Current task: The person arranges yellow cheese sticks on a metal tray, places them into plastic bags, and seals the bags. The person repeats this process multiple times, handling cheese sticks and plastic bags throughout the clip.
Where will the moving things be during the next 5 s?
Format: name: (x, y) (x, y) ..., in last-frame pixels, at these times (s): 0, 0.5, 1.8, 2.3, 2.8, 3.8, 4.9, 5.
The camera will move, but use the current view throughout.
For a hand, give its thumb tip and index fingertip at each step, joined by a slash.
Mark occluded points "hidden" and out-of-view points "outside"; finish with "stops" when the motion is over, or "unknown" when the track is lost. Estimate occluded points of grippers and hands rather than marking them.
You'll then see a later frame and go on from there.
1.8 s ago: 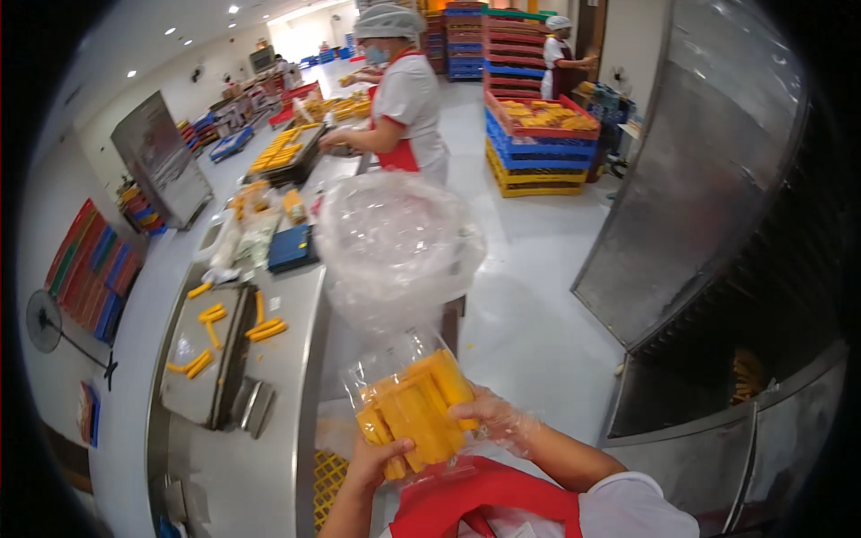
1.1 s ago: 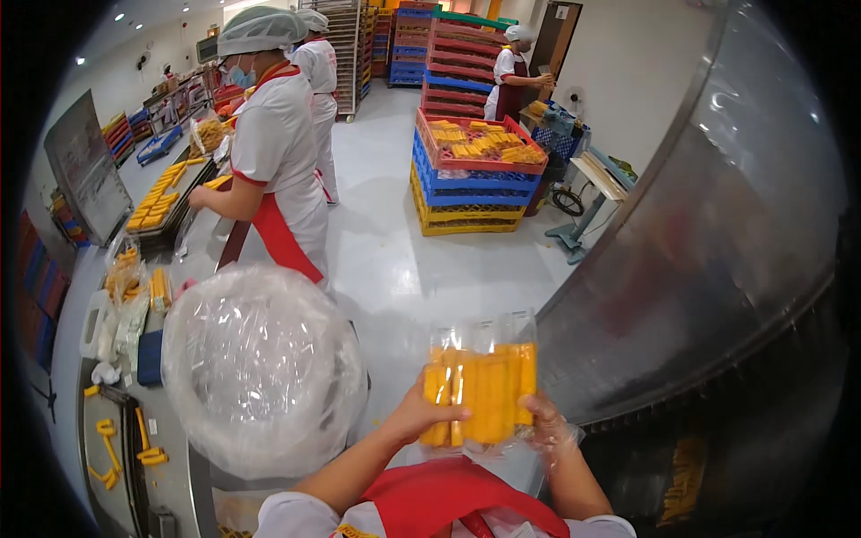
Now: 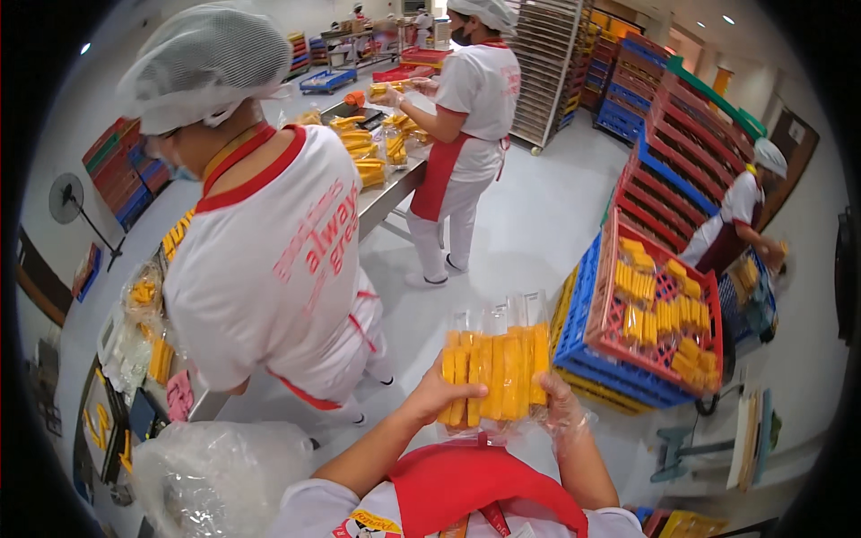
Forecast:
bunch of clear bags of cheese sticks: (495, 371) (444, 216) (295, 151) (296, 163) (295, 152) hidden hidden hidden
left hand: (485, 390)/(478, 350) (444, 238)/(424, 231) (296, 160)/(289, 169) (290, 172)/(276, 192) (318, 177)/(291, 191) (531, 421)/(530, 443) outside outside
right hand: (540, 378)/(518, 354) (478, 209)/(460, 218) (307, 127)/(303, 146) (309, 139)/(319, 147) (369, 164)/(367, 171) (443, 366)/(428, 376) outside outside

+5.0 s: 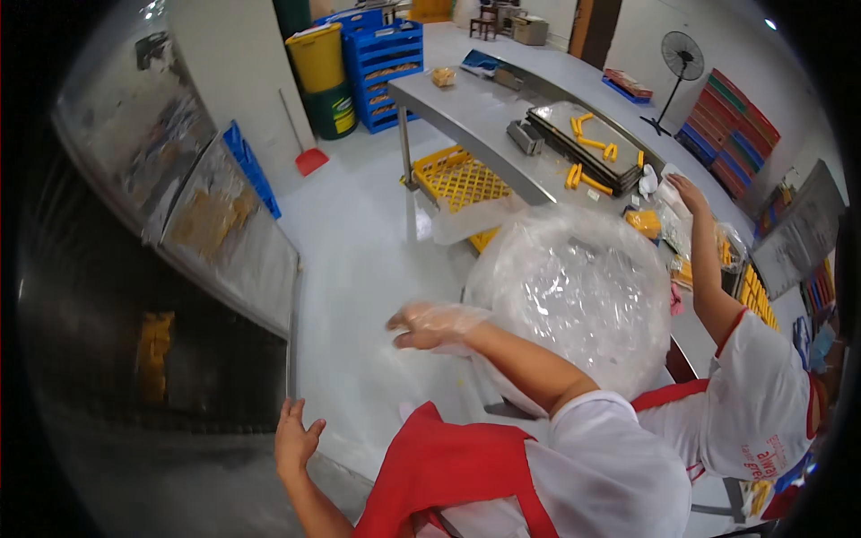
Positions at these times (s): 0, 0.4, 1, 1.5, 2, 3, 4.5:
metal scoop: (525, 137) (525, 137) (513, 133) (498, 130) (509, 138) stops
yellow cheese stick: hidden (589, 143) (589, 143) (589, 143) (589, 143) (577, 139) (513, 147)
yellow cheese stick: hidden hidden (605, 153) (605, 153) (604, 150) hidden (517, 144)
left hand: (321, 422)/(297, 400) (353, 288)/(352, 265) (383, 179)/(384, 166) (487, 144)/(502, 122) (492, 152)/(508, 130) (505, 142)/(514, 126) (506, 139)/(511, 142)
right hand: (400, 346)/(392, 327) (510, 197)/(513, 182) (519, 154)/(521, 157) (510, 146)/(513, 156) (595, 157)/(598, 164) (575, 151)/(578, 156) (577, 143)/(581, 143)

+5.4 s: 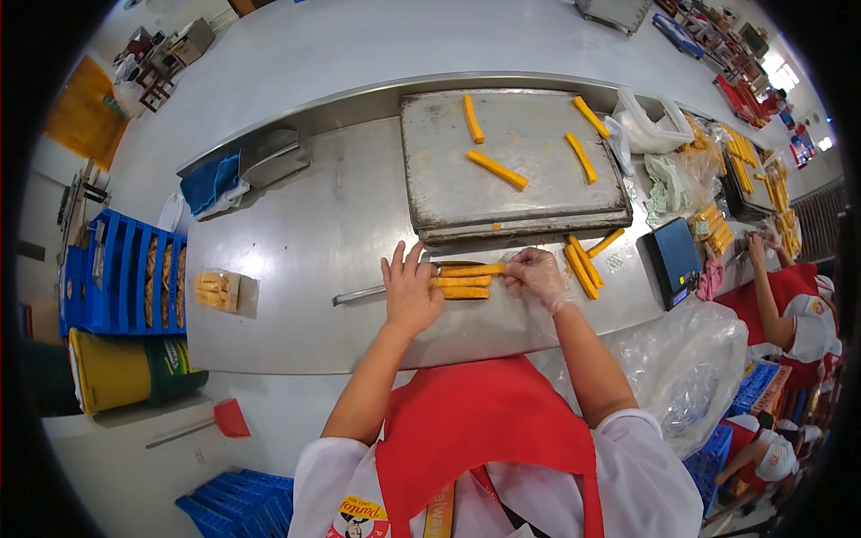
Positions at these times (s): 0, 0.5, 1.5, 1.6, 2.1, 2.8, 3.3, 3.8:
yellow cheese stick: (496, 169) (496, 169) (457, 153) (462, 170) (457, 269) (460, 275) (460, 275) hidden
yellow cheese stick: (472, 118) (472, 118) (472, 118) (472, 118) (472, 118) (479, 194) (469, 267) (461, 268)
left hand: (432, 287)/(432, 277) (433, 288)/(432, 275) (449, 297)/(434, 272) stops
right hand: (503, 268)/(505, 266) (514, 213)/(516, 212) (477, 166)/(486, 163) (483, 187)/(491, 183) (492, 260)/(487, 245) (517, 203)/(512, 190) (504, 275)/(500, 258) (492, 282)/(482, 271)

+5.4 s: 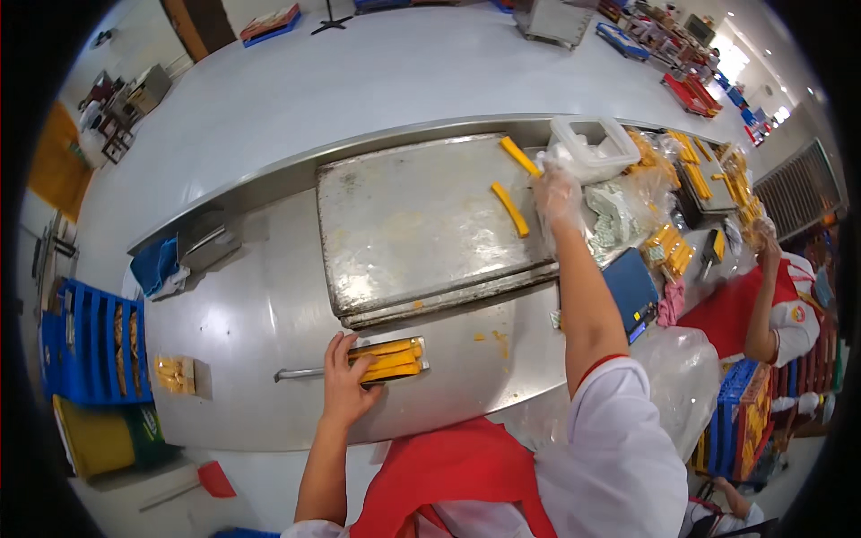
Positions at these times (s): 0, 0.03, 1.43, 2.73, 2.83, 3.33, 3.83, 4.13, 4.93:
metal scoop: (383, 360) (385, 360) (383, 361) (384, 359) (386, 359) (384, 358) (382, 360) (379, 361) (406, 358)
yellow cheese stick: (521, 156) (522, 157) (433, 274) (449, 244) (449, 244) (422, 252) (400, 323) (406, 339) (398, 347)
left hand: (375, 385)/(368, 362) (376, 386)/(370, 362) (375, 381)/(368, 360) (378, 381)/(368, 359) (379, 381)/(369, 358) (378, 380)/(367, 357) (376, 383)/(364, 357) (367, 386)/(359, 366) (365, 383)/(349, 350)
right hand: (533, 185)/(542, 173) (531, 180)/(540, 170) (464, 296)/(467, 287) (469, 255)/(465, 243) (470, 239)/(462, 226) (453, 252)/(450, 232) (445, 320)/(445, 309) (441, 339)/(439, 325) (541, 307)/(547, 299)

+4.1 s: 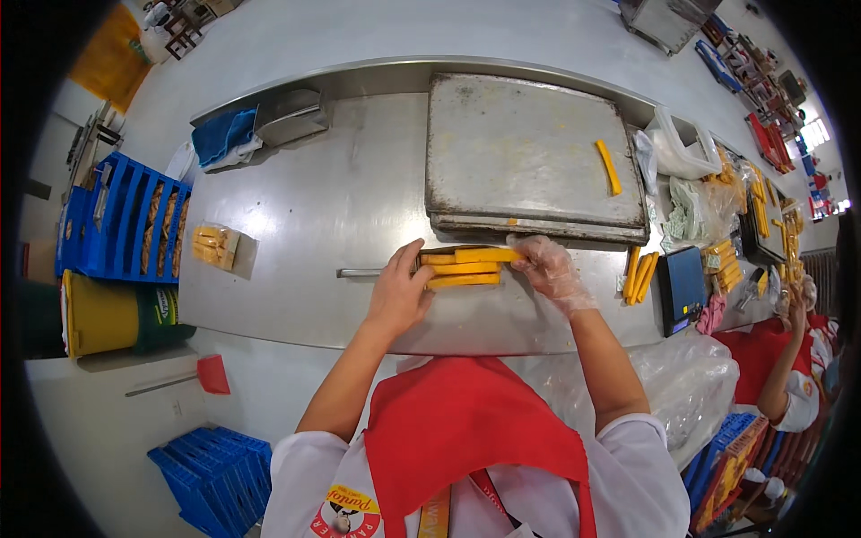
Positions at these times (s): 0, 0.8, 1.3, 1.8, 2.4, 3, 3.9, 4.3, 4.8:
metal scoop: (456, 269) (486, 272) stops
yellow cheese stick: (608, 167) (608, 167) (605, 167) (620, 290) stops
left hand: (429, 294)/(430, 270) (431, 290)/(428, 249) (442, 290)/(440, 248) (479, 272)/(487, 245) (546, 465)/(543, 458) (529, 535)/outside (450, 381)/(460, 362) (450, 401)/(456, 388) (567, 459)/(574, 451)
right hand: (517, 267)/(519, 253) (614, 268)/(621, 263) (607, 194)/(606, 192) (602, 319)/(617, 310) (484, 505)/(479, 500) (419, 521)/(417, 519) (482, 495)/(482, 492) outside outside

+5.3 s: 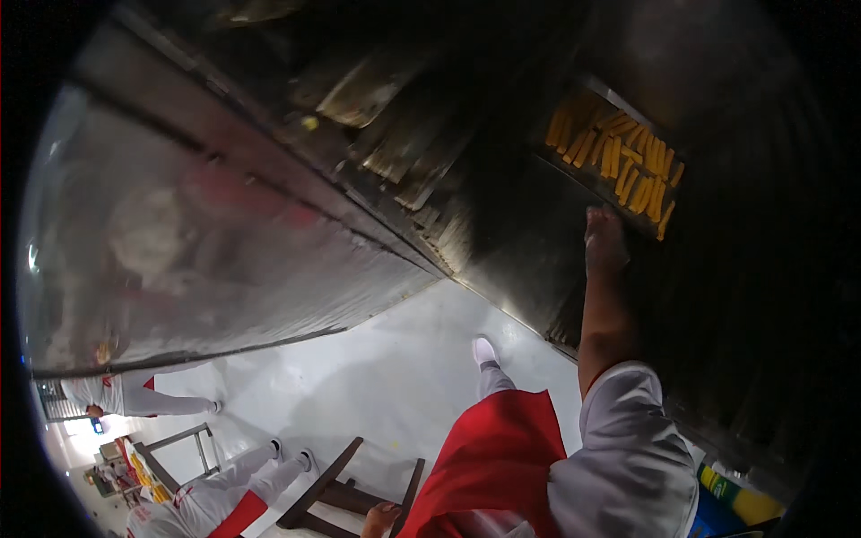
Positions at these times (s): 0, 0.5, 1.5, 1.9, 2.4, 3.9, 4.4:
metal tray full of cheese sticks: (612, 164) (590, 174) hidden hidden hidden hidden hidden
left hand: (396, 511)/(387, 503) (372, 508)/(364, 498) outside unknown
right hand: (606, 220)/(597, 213) (584, 231)/(581, 227) (753, 490)/(762, 481) unknown

